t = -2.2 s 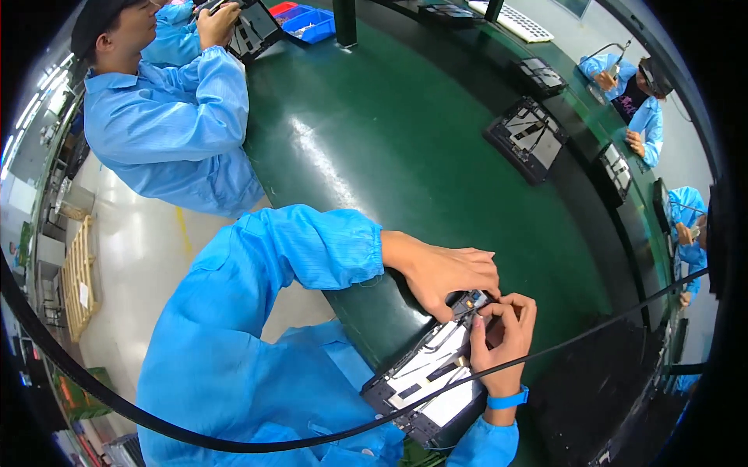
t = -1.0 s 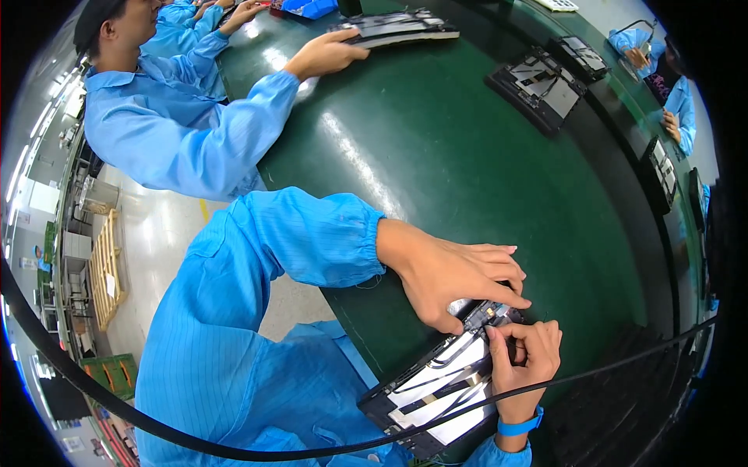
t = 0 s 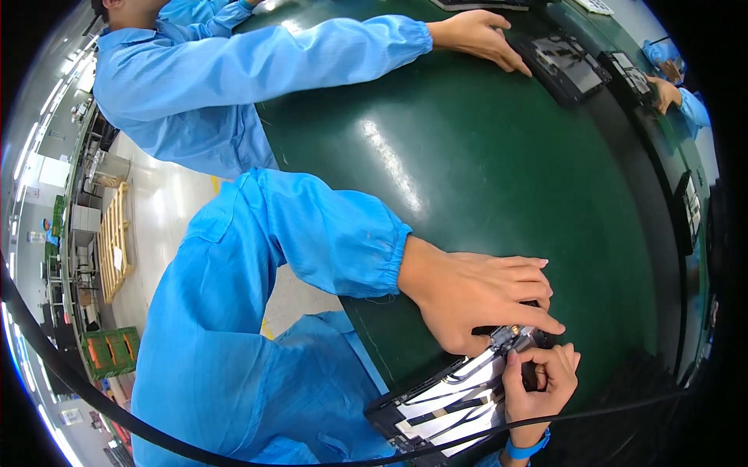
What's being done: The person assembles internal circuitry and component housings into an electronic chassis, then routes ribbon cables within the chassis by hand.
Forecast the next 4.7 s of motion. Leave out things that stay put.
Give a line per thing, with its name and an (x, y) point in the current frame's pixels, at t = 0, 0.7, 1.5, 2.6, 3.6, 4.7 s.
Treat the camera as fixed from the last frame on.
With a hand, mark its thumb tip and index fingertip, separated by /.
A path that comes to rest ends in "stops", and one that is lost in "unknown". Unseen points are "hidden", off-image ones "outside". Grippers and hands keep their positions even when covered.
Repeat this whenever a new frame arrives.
black tablet chassis with silver panel and ribbon cables: (453, 397) (478, 396) (457, 384) (464, 377) (467, 374) (462, 381)
left hand: (477, 340)/(556, 329) (489, 352)/(482, 337) (462, 354)/(479, 340) (456, 337)/(472, 331) (469, 404)/(485, 381) (465, 424)/(486, 385)
right hand: (508, 357)/(521, 365) (517, 369)/(529, 373) (494, 372)/(506, 372) (515, 372)/(522, 376) (528, 387)/(532, 396) (532, 378)/(540, 372)

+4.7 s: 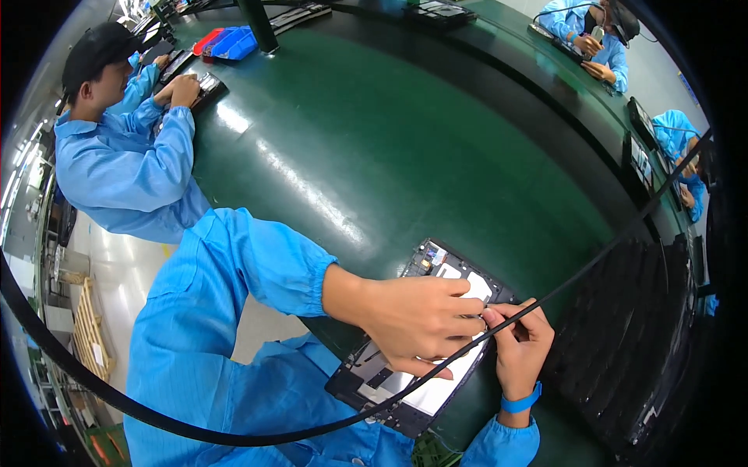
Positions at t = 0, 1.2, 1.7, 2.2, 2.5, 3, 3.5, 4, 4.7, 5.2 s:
left hand: (441, 374)/(443, 334) (439, 365)/(459, 333) (439, 366)/(458, 336) (440, 367)/(458, 338) (439, 351)/(453, 326) (415, 264)/(421, 256) (420, 269)/(435, 258) (376, 265)/(384, 274) (343, 349)/(363, 338) (369, 331)/(366, 311)
right hand: (486, 314)/(490, 306) (482, 296)/(492, 282) (488, 333)/(514, 277) (495, 333)/(525, 267) (491, 328)/(521, 273) (503, 334)/(526, 280) (435, 344)/(434, 329) (400, 335)/(397, 325) (414, 320)/(412, 312) (414, 311)/(421, 311)

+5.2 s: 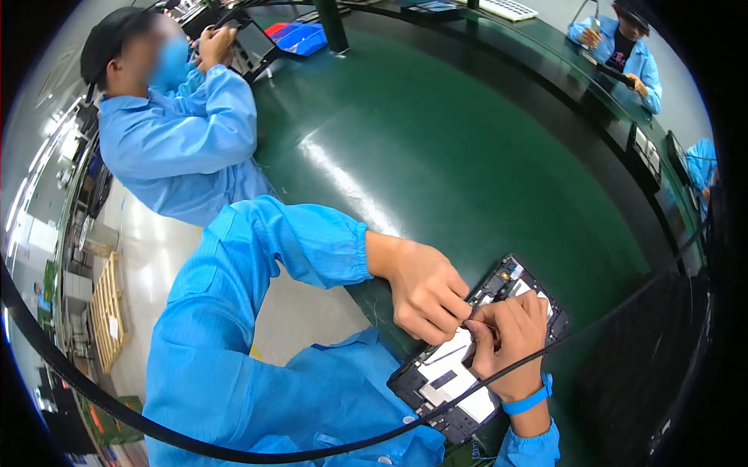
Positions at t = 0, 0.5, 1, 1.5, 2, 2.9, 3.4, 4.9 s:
black tablet chassis with silver panel and ribbon cables: (477, 350) (486, 334) (474, 336) (473, 340) (473, 342) (467, 336) (478, 346) (570, 138)
left hand: (438, 339)/(435, 321) (433, 334)/(432, 319) (441, 337)/(443, 324) (455, 327)/(447, 309) (464, 321)/(453, 302) (471, 295)/(482, 288) (470, 296)/(471, 289) (528, 271)/(545, 273)
right hand: (476, 325)/(484, 325) (477, 321)/(485, 322) (478, 317)/(495, 315) (493, 309)/(500, 301) (506, 299)/(508, 288) (507, 299)/(516, 282) (513, 295)/(522, 280) unknown

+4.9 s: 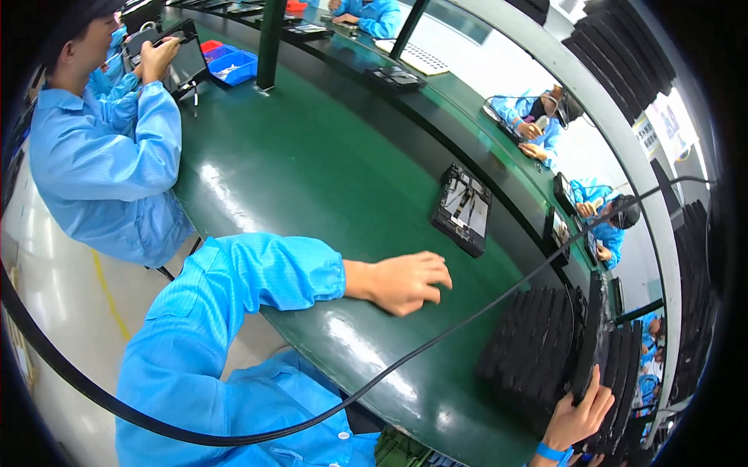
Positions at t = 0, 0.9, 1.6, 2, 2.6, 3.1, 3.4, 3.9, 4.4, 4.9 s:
black tablet chassis with silver panel and ribbon cables: (591, 339) (407, 372) (406, 372) (411, 376) (416, 378) (428, 337) (430, 334) (424, 359) (415, 367) (414, 362)
left hand: (418, 300)/(433, 300) (417, 312)/(442, 295) (405, 328)/(452, 303) (408, 331)/(458, 308) (414, 330)/(461, 307) (436, 329)/(441, 321) (436, 334)/(437, 325) (415, 339)/(423, 327) (399, 334)/(415, 325) (398, 348)/(421, 325)
right hand: (576, 399)/(596, 373) (414, 358)/(420, 343) (439, 326)/(445, 328) (440, 323)/(447, 328) (440, 338)/(452, 341) (451, 326)/(458, 329) (447, 336)/(457, 335) (445, 341)/(453, 340) (433, 343)/(444, 344) (432, 345)/(442, 343)

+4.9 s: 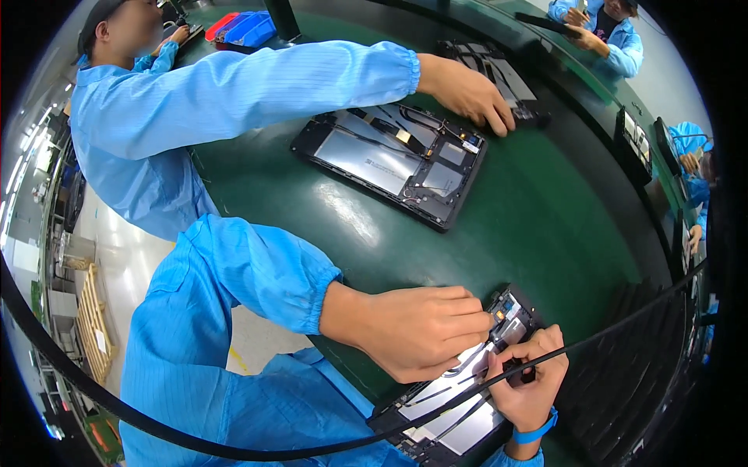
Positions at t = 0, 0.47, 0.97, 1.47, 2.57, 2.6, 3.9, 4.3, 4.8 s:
left hand: (442, 361)/(479, 335) (451, 361)/(485, 331) (455, 350)/(481, 347) (454, 339)/(475, 338) (450, 416)/(475, 411) (452, 414)/(479, 410) (445, 411)/(484, 405) (454, 409)/(483, 400) (469, 404)/(485, 393)
right hand: (492, 361)/(504, 362) (515, 366)/(521, 368) (520, 372)/(529, 379) (517, 372)/(524, 380) (517, 370)/(525, 379) (518, 371)/(527, 379) (514, 386)/(523, 386) (517, 368)/(525, 370) (516, 352)/(523, 345)

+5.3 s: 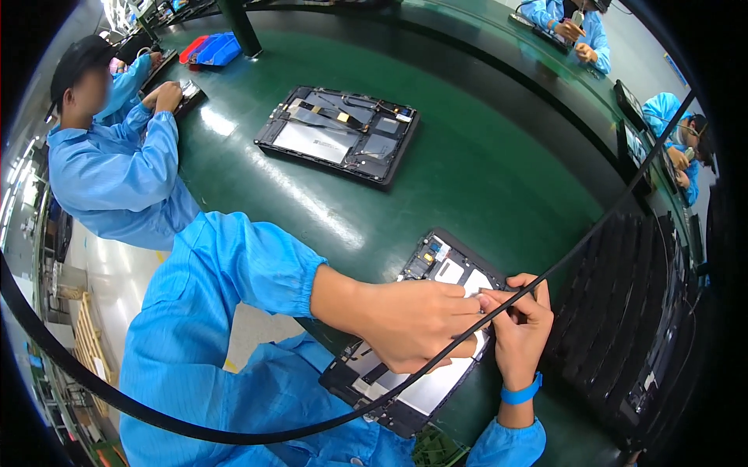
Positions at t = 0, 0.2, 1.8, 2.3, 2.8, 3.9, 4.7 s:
black tablet chassis with silver panel and ribbon cables: (416, 335) (416, 333) (418, 339) (411, 333) (403, 338) (407, 326) (411, 304)
left hand: (441, 358)/(459, 340) (441, 358)/(457, 339) (384, 173)/(392, 156) (341, 377)/(343, 339) (337, 377)/(337, 336) (378, 350)/(369, 315) (403, 320)/(387, 288)
right hand: (482, 300)/(488, 290) (485, 306)/(492, 285) (399, 341)/(405, 337) (407, 337)/(400, 324) (420, 314)/(419, 305) (426, 303)/(425, 294) (432, 278)/(435, 270)

